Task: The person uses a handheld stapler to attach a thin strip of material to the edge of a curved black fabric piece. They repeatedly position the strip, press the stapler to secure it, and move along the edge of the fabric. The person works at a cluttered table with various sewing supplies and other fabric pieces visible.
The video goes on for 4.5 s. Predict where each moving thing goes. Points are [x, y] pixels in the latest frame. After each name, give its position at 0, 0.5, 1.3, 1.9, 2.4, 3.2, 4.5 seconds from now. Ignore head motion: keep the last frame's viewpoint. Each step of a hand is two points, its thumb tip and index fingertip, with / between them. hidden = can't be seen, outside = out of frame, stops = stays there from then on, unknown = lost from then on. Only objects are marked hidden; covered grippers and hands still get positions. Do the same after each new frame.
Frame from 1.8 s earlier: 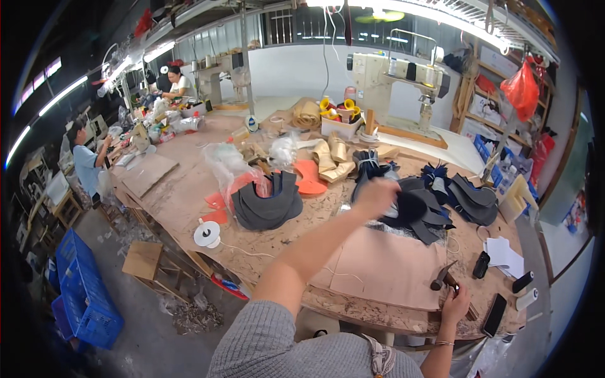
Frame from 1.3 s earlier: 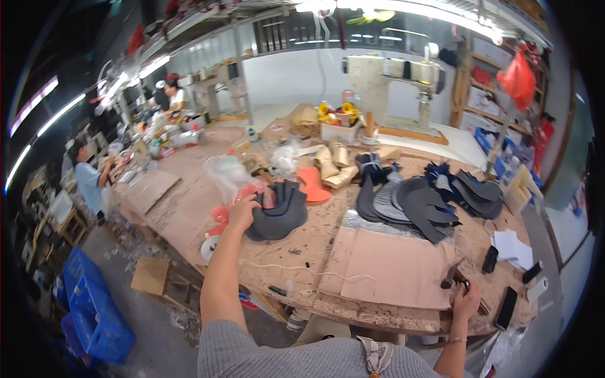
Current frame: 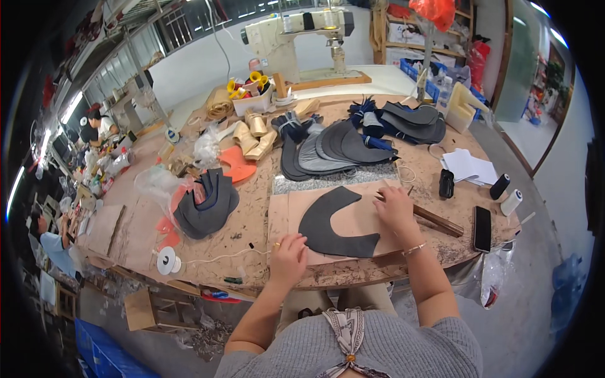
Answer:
curved black fabric piece: [317, 225] [319, 228] [282, 226] stops
wooden-handled hammer: [427, 215] [427, 215] [414, 220] [386, 227] [388, 227] [356, 216] [354, 216]
thin white cord: [236, 253] [233, 262] [279, 249] [274, 249] [272, 248] [268, 247] [263, 249]
left hand: [309, 250]/[309, 241] [278, 244]/[278, 243] [326, 239]/[328, 236] [341, 234]/[339, 231] [338, 236]/[335, 235] [333, 242]/[332, 239] [325, 241]/[325, 236]
right hand: [377, 203]/[382, 192] [394, 212]/[398, 205] [399, 218]/[406, 217] [370, 229]/[378, 230] [372, 228]/[380, 228] [345, 221]/[353, 222] [343, 221]/[354, 221]

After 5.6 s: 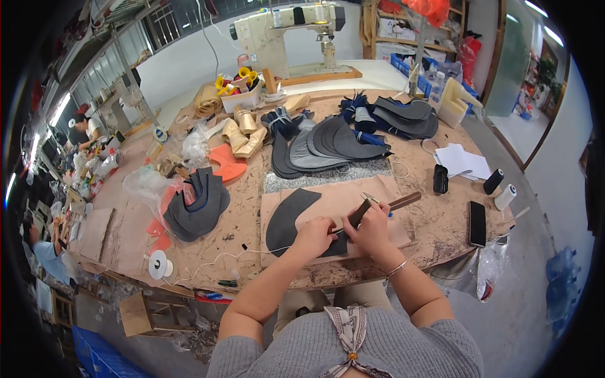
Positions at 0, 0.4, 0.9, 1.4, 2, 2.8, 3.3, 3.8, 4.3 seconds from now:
curved black fabric piece: [280, 227] [279, 228] [281, 228] [281, 228] [293, 228] [294, 231] [294, 232] [300, 243] [303, 246]
wooden-handled hammer: [357, 215] [361, 212] [366, 213] [359, 210] [378, 203] [366, 208] [360, 208] [362, 200] [353, 204]
thin white cord: [260, 251] [261, 252] [263, 252] [263, 252] [260, 256] [259, 256] [256, 259] [255, 266] [257, 270]
left hand: [333, 236]/[332, 230] [338, 233]/[340, 228] [339, 238]/[340, 232] [332, 238]/[338, 233] [341, 235]/[348, 229] [337, 236]/[342, 233] [333, 238]/[336, 236] [334, 234]/[334, 232] [330, 234]/[331, 233]
right hand: [345, 218]/[354, 219] [348, 216]/[358, 218] [353, 216]/[361, 218] [347, 213]/[357, 215] [356, 205]/[365, 205] [356, 211]/[362, 208] [349, 213]/[355, 211] [344, 206]/[351, 203] [341, 210]/[347, 209]

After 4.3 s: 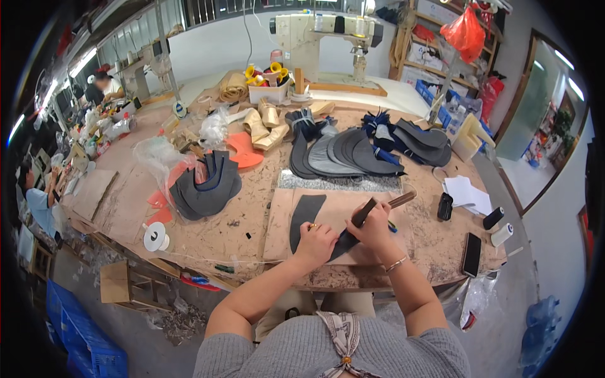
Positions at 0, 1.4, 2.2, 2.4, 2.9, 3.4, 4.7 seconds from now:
curved black fabric piece: [304, 246] [320, 255] [327, 256] [328, 256] [318, 250] [321, 251] [335, 250]
wooden-handled hammer: [362, 214] [352, 218] [355, 213] [373, 208] [347, 209] [348, 210] [352, 209]
thin white cord: [255, 261] [256, 260] [256, 258] [254, 259] [257, 263] [260, 235] [253, 235]
left hand: [333, 239]/[334, 238] [333, 239]/[333, 237] [333, 239]/[335, 236] [334, 238]/[335, 235] [300, 268]/[301, 265] [232, 222]/[228, 213] [329, 235]/[329, 234]
right hand: [349, 217]/[356, 217] [344, 218]/[350, 216] [345, 217]/[352, 214] [351, 205]/[359, 206] [338, 218]/[345, 211] [338, 219]/[346, 213] [346, 210]/[351, 209]

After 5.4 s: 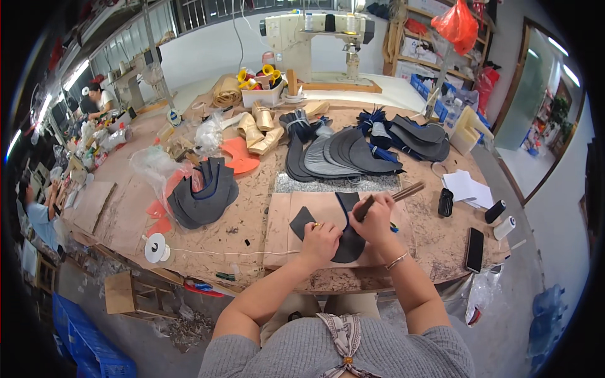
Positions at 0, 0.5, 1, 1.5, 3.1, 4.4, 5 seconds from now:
curved black fabric piece: [348, 249] [338, 249] [337, 248] [338, 248] [353, 237] [355, 229] [358, 231]
wooden-handled hammer: [363, 210] [353, 210] [351, 209] [352, 210] [360, 207] [376, 206] [360, 210]
thin white cord: [260, 252] [257, 254] [264, 236] [255, 242] [256, 253] [254, 256] [255, 261]
left hand: [339, 236]/[339, 235] [306, 257]/[304, 250] [273, 237]/[272, 233] [330, 233]/[328, 233] [337, 236]/[337, 235] [342, 236]/[341, 233] [297, 252]/[292, 251]

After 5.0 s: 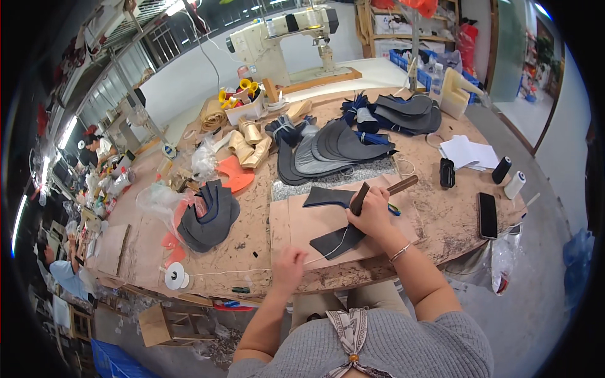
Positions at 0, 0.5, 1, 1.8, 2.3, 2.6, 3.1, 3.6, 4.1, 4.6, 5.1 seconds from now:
curved black fabric piece: [361, 222] [362, 222] [367, 220] [363, 214] [376, 218] [378, 211] [379, 215] [387, 215] [388, 214] [383, 209] [383, 212]
wooden-handled hammer: [358, 200] [360, 200] [358, 201] [361, 203] [370, 206] [380, 210] [366, 207] [382, 218] [373, 215] [375, 220] [362, 223]
thin white cord: [267, 270] [269, 270] [266, 249] [267, 248] [274, 260] [271, 256] [267, 255] [265, 263] [271, 260] [261, 265] [260, 265]
left hand: [306, 254]/[300, 255] [317, 253]/[315, 255] [325, 231]/[325, 226] [344, 234]/[345, 233] [346, 237]/[347, 235] [351, 232]/[352, 231] [341, 235]/[343, 235] [350, 242]/[352, 240] [348, 240]/[350, 239] [347, 242]/[347, 239] [338, 247]/[337, 245]
right hand: [349, 211]/[355, 205] [350, 211]/[356, 204] [349, 210]/[355, 205] [354, 207]/[360, 203] [357, 211]/[362, 208] [365, 211]/[371, 206] [360, 212]/[363, 209] [374, 217]/[381, 217] [364, 223]/[369, 219] [359, 222]/[365, 219] [355, 221]/[361, 219]

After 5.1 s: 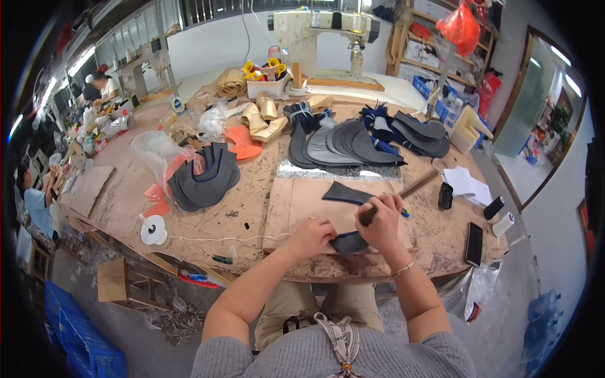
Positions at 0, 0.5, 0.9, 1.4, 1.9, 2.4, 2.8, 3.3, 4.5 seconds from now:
curved black fabric piece: [378, 217] [382, 219] [379, 219] [378, 220] [376, 222] [370, 222] [370, 222] [370, 217] [311, 131]
wooden-handled hammer: [368, 216] [356, 214] [353, 218] [342, 218] [349, 211] [431, 204] stops
blue and yellow thread snips: [404, 212] [404, 212] [404, 212] [404, 212] [404, 212] [404, 212] [391, 198] [315, 234] [387, 223]
left hand: [332, 238]/[332, 237] [324, 239]/[326, 237] [316, 244]/[324, 240] [308, 248]/[316, 241] [303, 247]/[309, 240] [305, 242]/[307, 235] [308, 239]/[307, 236] [307, 237]/[305, 235] [282, 125]/[285, 117]
right hand: [357, 216]/[364, 214] [345, 220]/[352, 219] [342, 217]/[348, 215] [329, 224]/[336, 222] [341, 211]/[347, 209] [400, 197]/[410, 195] [391, 206]/[391, 203] [323, 243]/[325, 236] [391, 226]/[394, 217]

